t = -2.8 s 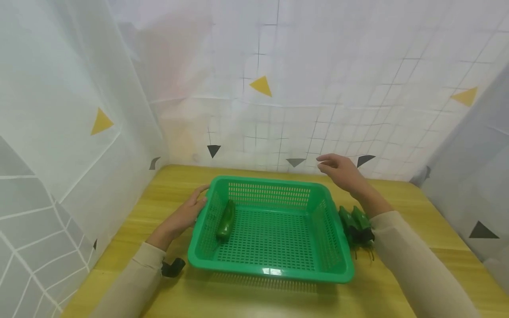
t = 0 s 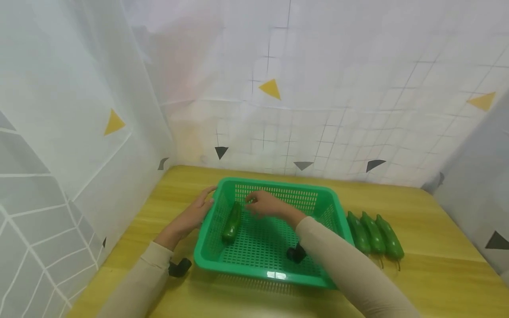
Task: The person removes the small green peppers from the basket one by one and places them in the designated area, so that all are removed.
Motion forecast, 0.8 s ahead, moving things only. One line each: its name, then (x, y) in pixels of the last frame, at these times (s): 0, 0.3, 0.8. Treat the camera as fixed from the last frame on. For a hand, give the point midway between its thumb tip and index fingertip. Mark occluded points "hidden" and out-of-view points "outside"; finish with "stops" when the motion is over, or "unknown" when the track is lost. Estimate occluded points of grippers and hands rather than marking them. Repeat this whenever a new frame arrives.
right hand: (250, 205) (244, 209) (242, 211)

